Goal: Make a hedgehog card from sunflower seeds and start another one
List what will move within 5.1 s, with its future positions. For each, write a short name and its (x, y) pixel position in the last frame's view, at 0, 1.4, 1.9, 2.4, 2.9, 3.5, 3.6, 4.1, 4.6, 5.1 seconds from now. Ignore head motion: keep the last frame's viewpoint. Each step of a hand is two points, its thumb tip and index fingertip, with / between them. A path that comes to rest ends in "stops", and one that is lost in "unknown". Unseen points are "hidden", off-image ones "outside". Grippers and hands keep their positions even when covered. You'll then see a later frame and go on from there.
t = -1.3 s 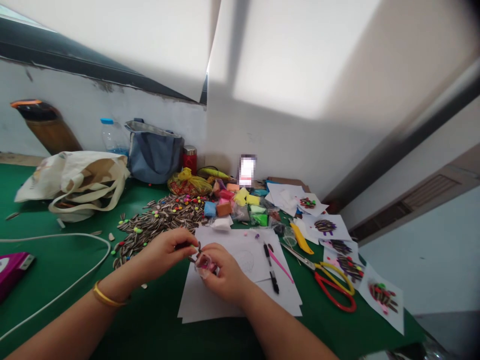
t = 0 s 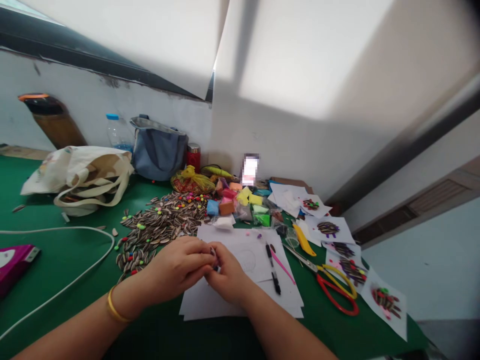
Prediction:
small clear plastic cup: (215, 260) (219, 249) (218, 253) (208, 254) (211, 256) (211, 254) (212, 254) (210, 269) (218, 262) (219, 253)
left hand: (207, 266)/(214, 266) (200, 242)/(205, 241) (207, 254)/(210, 255) (202, 236)/(204, 228) (205, 249)/(213, 248) (202, 251)/(210, 254) (203, 253)/(209, 256) (203, 253)/(207, 255) (203, 247)/(207, 246) (189, 213)/(190, 204)
right hand: (204, 269)/(202, 257) (209, 257)/(212, 249) (212, 257)/(213, 254) (205, 262)/(204, 245) (203, 260)/(205, 251) (202, 260)/(202, 251) (202, 261)/(202, 253) (206, 255)/(206, 256) (218, 247)/(219, 247) (221, 240)/(216, 239)

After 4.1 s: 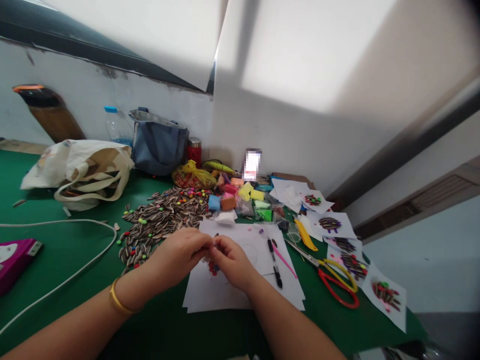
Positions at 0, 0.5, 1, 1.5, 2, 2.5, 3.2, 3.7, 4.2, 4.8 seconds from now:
small clear plastic cup: (213, 263) (221, 256) (222, 248) (221, 249) (221, 249) (209, 252) (202, 260) (206, 254) (211, 250) (212, 249)
seed with pink clay tip: hidden hidden hidden hidden (184, 184) (207, 238) (194, 222) (202, 239) (209, 241) (213, 243)
left hand: (206, 248)/(210, 249) (206, 242)/(210, 240) (190, 207)/(191, 199) (195, 193)/(195, 189) (187, 186)/(185, 186) (212, 235)/(208, 234) (192, 221)/(192, 220) (209, 233)/(205, 233) (209, 239)/(209, 239) (208, 244)/(211, 242)
right hand: (209, 249)/(209, 251) (221, 241)/(221, 242) (224, 234)/(218, 234) (222, 235)/(217, 234) (222, 235)/(217, 234) (211, 252)/(204, 245) (201, 258)/(196, 258) (205, 254)/(200, 255) (214, 242)/(205, 241) (203, 257)/(203, 246)

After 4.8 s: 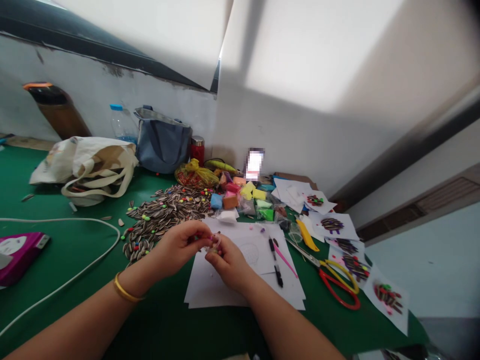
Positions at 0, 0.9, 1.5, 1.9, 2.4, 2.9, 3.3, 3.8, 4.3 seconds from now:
small clear plastic cup: (214, 246) (214, 248) (215, 247) (216, 247) (225, 236) (220, 243) (215, 249) stops
left hand: (210, 241)/(212, 239) (204, 245)/(215, 246) (209, 247)/(219, 247) (206, 246)/(214, 244) (204, 259)/(203, 265) (215, 250)/(219, 253) (212, 236)/(210, 238) (191, 197)/(190, 199) (203, 197)/(204, 200)
right hand: (205, 253)/(205, 243) (203, 257)/(204, 245) (204, 255)/(206, 248) (206, 255)/(207, 241) (217, 244)/(219, 228) (202, 259)/(206, 245) (204, 258)/(206, 244) (205, 258)/(208, 236) (206, 257)/(209, 235)

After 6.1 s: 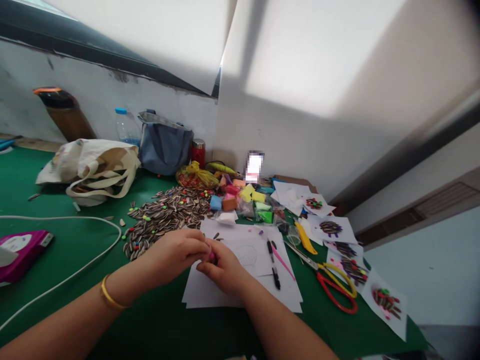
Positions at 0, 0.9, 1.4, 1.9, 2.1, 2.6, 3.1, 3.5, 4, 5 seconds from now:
small clear plastic cup: (210, 255) (210, 252) (204, 255) (207, 250) (205, 249) (214, 253) (253, 268) (393, 256) hidden hidden
left hand: (204, 254)/(208, 259) (186, 199)/(187, 199) (203, 233)/(205, 231) (204, 234)/(205, 232) (203, 235)/(203, 231) (207, 253)/(210, 255) (241, 266)/(248, 265) (232, 267)/(237, 264) (207, 261)/(212, 250) (214, 272)/(213, 278)
right hand: (195, 265)/(195, 253) (200, 260)/(201, 240) (196, 268)/(195, 245) (200, 257)/(196, 255) (198, 260)/(195, 250) (198, 266)/(200, 245) (246, 272)/(241, 265) (388, 259)/(394, 247) (272, 259)/(265, 252) (318, 246)/(314, 244)

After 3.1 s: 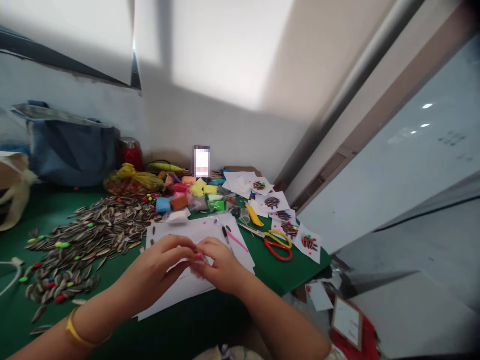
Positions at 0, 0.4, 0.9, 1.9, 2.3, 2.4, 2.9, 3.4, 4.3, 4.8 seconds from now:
small clear plastic cup: (199, 258) (307, 214) hidden hidden hidden hidden hidden hidden hidden hidden
black pen: (227, 238) (227, 238) (227, 238) (227, 238) (227, 238) (227, 238) (227, 238) (227, 238) (218, 247) (218, 247)
white card with hedgehog outline: (203, 233) (203, 233) (203, 233) (203, 233) (203, 233) (203, 233) (203, 233) (188, 255) (198, 250) (199, 252)
left hand: (186, 261)/(195, 258) (181, 265)/(188, 261) (156, 271)/(161, 258) (167, 279)/(166, 284) (167, 276)/(166, 283) (166, 275)/(164, 282) (154, 259)/(160, 255) (169, 262)/(176, 255) (195, 279)/(198, 275) (158, 245)/(160, 247)
right hand: (192, 264)/(188, 260) (304, 217)/(307, 207) (224, 246)/(218, 241) (262, 222)/(260, 222) (287, 216)/(283, 212) (270, 218)/(266, 214) (217, 234)/(210, 233) (212, 234)/(206, 232) (221, 231)/(216, 224) (219, 235)/(211, 229)

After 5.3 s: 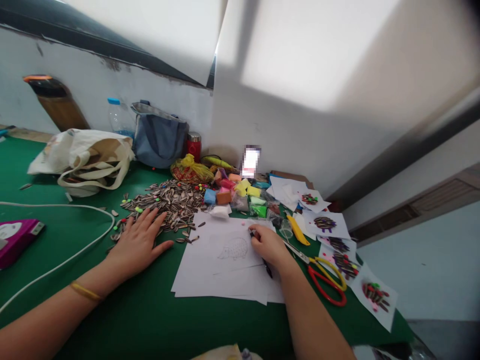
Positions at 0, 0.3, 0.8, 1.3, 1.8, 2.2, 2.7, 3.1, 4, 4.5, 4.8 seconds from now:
black pen: (262, 254) (262, 255) (262, 252) (259, 238) (261, 241) (262, 245) stops
white card with hedgehog outline: (235, 249) (235, 249) (235, 249) (236, 248) (224, 254) stops
small piece of clear tape: hidden hidden hidden hidden hidden hidden hidden (258, 217) (220, 239) stops
left hand: (171, 239)/(167, 214) (197, 228)/(193, 206) (194, 218)/(193, 220) (222, 263)/(229, 239) (218, 261)/(225, 237) (216, 241)/(221, 231) (214, 238)/(220, 234) (213, 236)/(218, 234) (220, 237)/(218, 240) (223, 241)/(217, 246) (222, 239)/(217, 244)
right hand: (256, 239)/(249, 230) (256, 239)/(250, 229) (255, 237)/(252, 227) (256, 236)/(253, 225) (244, 224)/(244, 223) (217, 236)/(215, 244) (265, 220)/(263, 215) (258, 218)/(257, 218) (217, 244)/(217, 237) (218, 243)/(220, 246) (220, 239)/(223, 244)

